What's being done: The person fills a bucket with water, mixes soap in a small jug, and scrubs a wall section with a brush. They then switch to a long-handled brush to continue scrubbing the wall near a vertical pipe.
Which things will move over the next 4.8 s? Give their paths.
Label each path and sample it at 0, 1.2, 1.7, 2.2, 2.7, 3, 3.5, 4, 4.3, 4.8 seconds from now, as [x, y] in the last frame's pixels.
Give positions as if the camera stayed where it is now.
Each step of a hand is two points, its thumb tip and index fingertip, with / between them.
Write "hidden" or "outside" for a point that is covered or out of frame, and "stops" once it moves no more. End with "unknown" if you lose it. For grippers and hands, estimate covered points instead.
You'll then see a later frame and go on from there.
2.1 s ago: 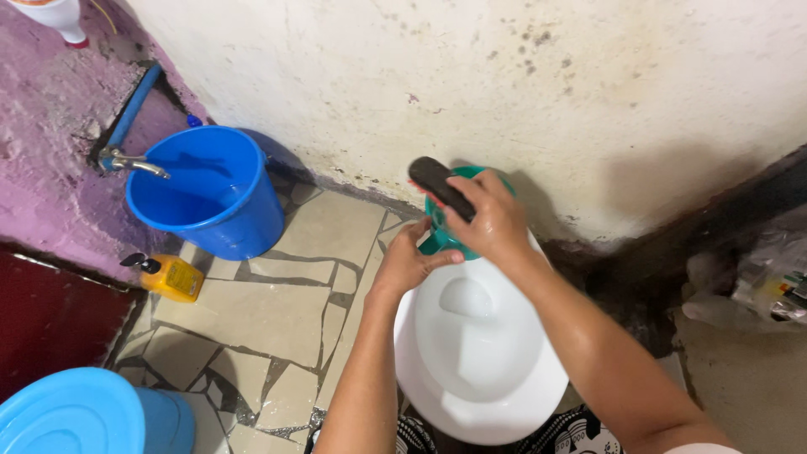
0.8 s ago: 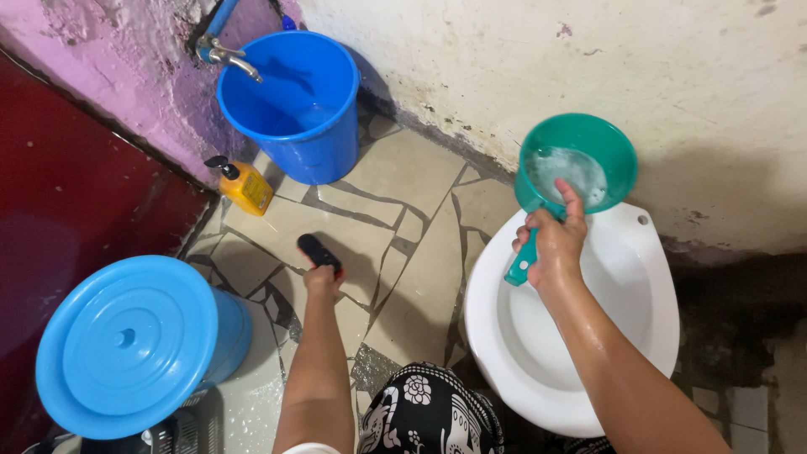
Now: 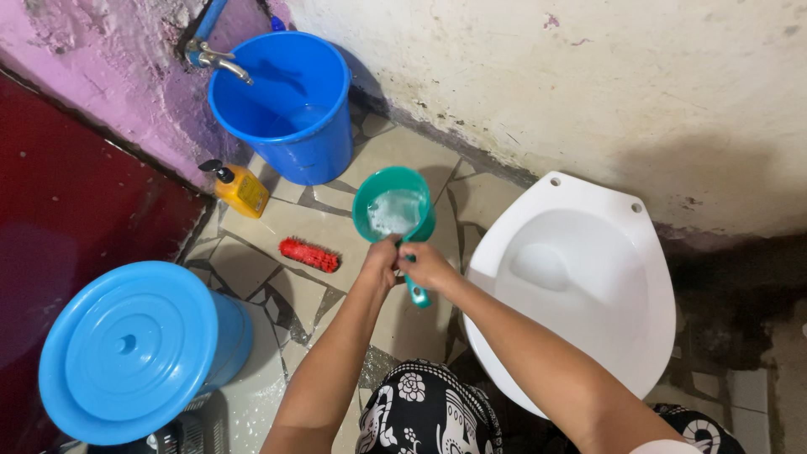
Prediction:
green plastic dipper: [393, 209] [389, 246] stops
left hand: [399, 239]/[405, 241] [720, 261]/[701, 227] outside outside/[778, 294] outside/[796, 306] outside/[786, 304] [806, 337]/[771, 305] outside outside outside
right hand: [401, 263]/[401, 264] outside outside outside outside outside outside outside outside outside

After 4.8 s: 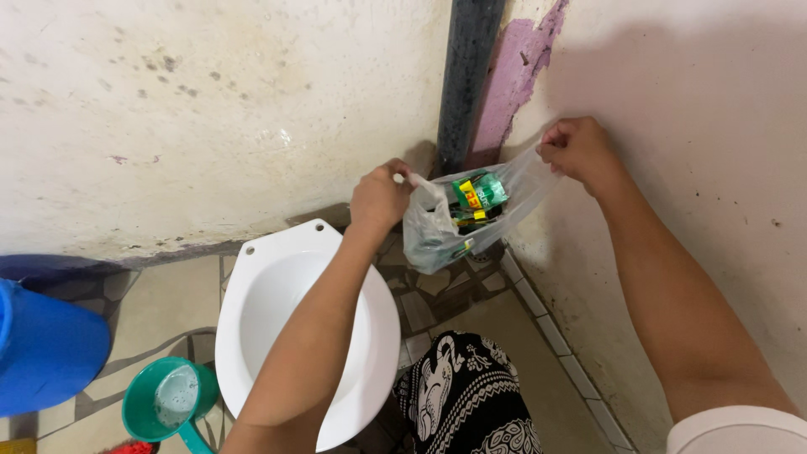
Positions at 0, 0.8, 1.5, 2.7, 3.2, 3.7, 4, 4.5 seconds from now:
clear plastic bag of wrappers: [467, 212] [463, 204] [451, 203] [447, 199] [435, 202] [445, 210] [452, 214] [443, 179]
left hand: [414, 182]/[408, 174] [417, 178]/[412, 144] [396, 161]/[408, 137] [452, 159]/[453, 150] [434, 143]/[437, 146] [446, 148]/[452, 146] [448, 150]/[453, 152] [393, 122]/[394, 122]
right hand: [541, 149]/[545, 147] [538, 161]/[536, 147] [517, 162]/[519, 162] [464, 140]/[454, 142] [463, 160]/[448, 158] [466, 160]/[458, 154] [475, 171]/[464, 162] [490, 185]/[485, 181]

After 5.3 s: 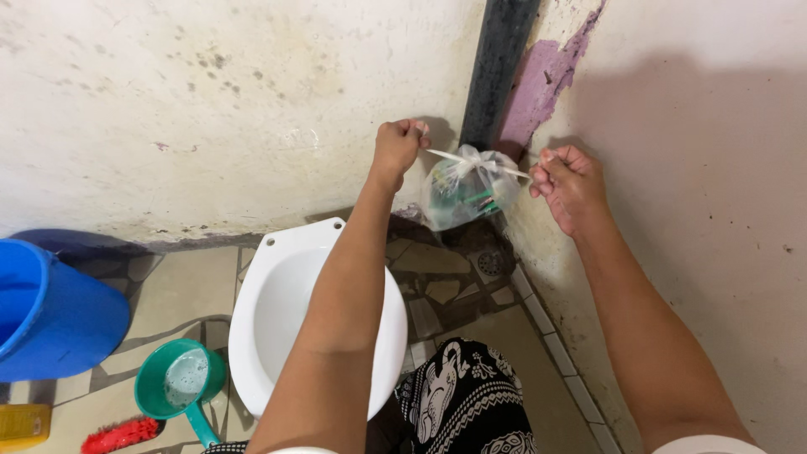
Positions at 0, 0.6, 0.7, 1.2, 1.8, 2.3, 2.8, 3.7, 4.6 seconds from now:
clear plastic bag of wrappers: [469, 187] [471, 226] [481, 229] [450, 230] [428, 209] [344, 214] [226, 273] [85, 390] outside
left hand: [419, 125]/[428, 134] [463, 191]/[472, 184] [482, 205]/[492, 194] [494, 158]/[492, 150] [420, 178]/[420, 159] [317, 183]/[313, 173] [151, 253]/[154, 239] outside outside
right hand: [540, 155]/[541, 160] [506, 187]/[512, 196] [512, 172]/[510, 184] [486, 197]/[475, 194] [431, 167]/[434, 161] [330, 163]/[331, 156] [200, 239]/[198, 234] [46, 370]/[50, 365] outside

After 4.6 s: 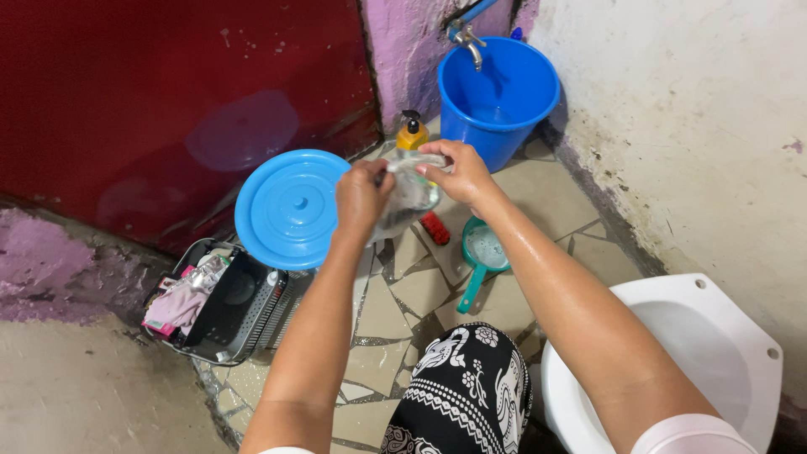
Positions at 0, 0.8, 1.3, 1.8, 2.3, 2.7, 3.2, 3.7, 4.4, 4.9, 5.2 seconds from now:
green plastic dipper: [487, 246] [487, 246] [487, 246] [507, 226] [522, 217] [558, 206] [566, 120] [545, 79] [532, 118] [532, 121] [525, 109]
clear plastic bag of wrappers: [407, 193] [325, 209] [311, 202] stops
open blue bucket: [497, 98] [497, 98] [497, 98] [497, 98] [497, 98] [497, 98] [497, 98] [491, 101] [520, 108] [520, 108] [514, 103]
left hand: [392, 174]/[386, 162] [321, 167]/[298, 150] [478, 239]/[475, 231] [505, 254]/[508, 250] [507, 235]/[505, 226] [547, 195]/[555, 191] [502, 96]/[503, 82] [500, 140]/[505, 137] [522, 169]/[527, 167] [518, 168]/[525, 167] [499, 159]/[503, 160]
right hand: [420, 171]/[423, 154] [468, 196]/[467, 180] [495, 271]/[496, 281] [502, 280]/[505, 280] [532, 281]/[540, 281] [564, 265]/[570, 275] [589, 161]/[598, 189] [557, 115]/[564, 141] [550, 140]/[570, 152] [550, 144]/[566, 166] [542, 133]/[556, 153]

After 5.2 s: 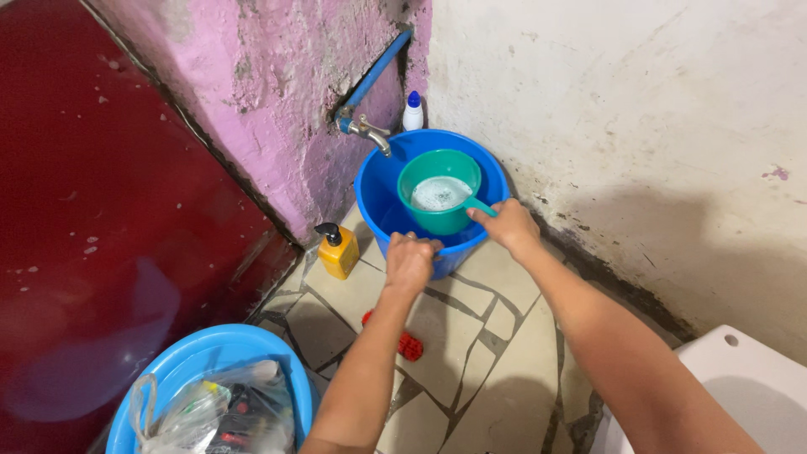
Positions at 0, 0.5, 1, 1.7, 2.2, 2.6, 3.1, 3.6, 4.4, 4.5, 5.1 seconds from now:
green plastic dipper: [440, 190] [406, 178] [413, 170] [410, 170] [410, 173] [427, 177] [479, 161] [752, 242] outside outside hidden
open blue bucket: [429, 204] [415, 194] [415, 194] [415, 194] [415, 194] [415, 194] [415, 194] [415, 194] hidden hidden hidden
left hand: [434, 254]/[438, 253] [384, 133]/[373, 120] [382, 98]/[381, 102] [378, 98]/[376, 101] [381, 137]/[384, 132] [408, 159]/[364, 148] [491, 178]/[510, 186] [706, 277]/[716, 296] outside outside outside
right hand: [469, 213]/[492, 227] [425, 202]/[449, 208] [426, 201]/[444, 223] [423, 208]/[442, 219] [432, 210]/[444, 217] [447, 215]/[457, 217] [506, 232]/[507, 237] outside outside outside outside

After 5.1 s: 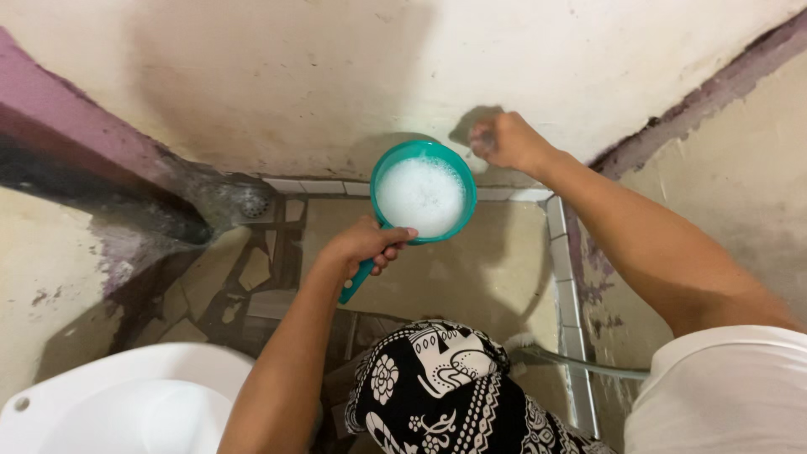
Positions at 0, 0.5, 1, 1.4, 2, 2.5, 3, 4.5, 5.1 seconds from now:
green plastic dipper: [422, 192] [516, 196] [617, 217] [584, 214] [294, 190] [59, 206] outside hidden hidden
grey long-handled brush: [574, 362] [574, 362] [574, 362] [717, 292] [427, 186] [208, 149] outside outside hidden
left hand: [415, 234]/[397, 246] [503, 219]/[476, 238] [595, 248]/[565, 256] [564, 230]/[538, 257] [307, 237]/[301, 252] [115, 263]/[110, 297] outside unknown
right hand: [475, 145]/[472, 137] [558, 204]/[547, 181] [643, 344]/[650, 322] [645, 312]/[644, 313] [415, 209]/[419, 210] [269, 174]/[263, 168] outside/[99, 13] outside unknown

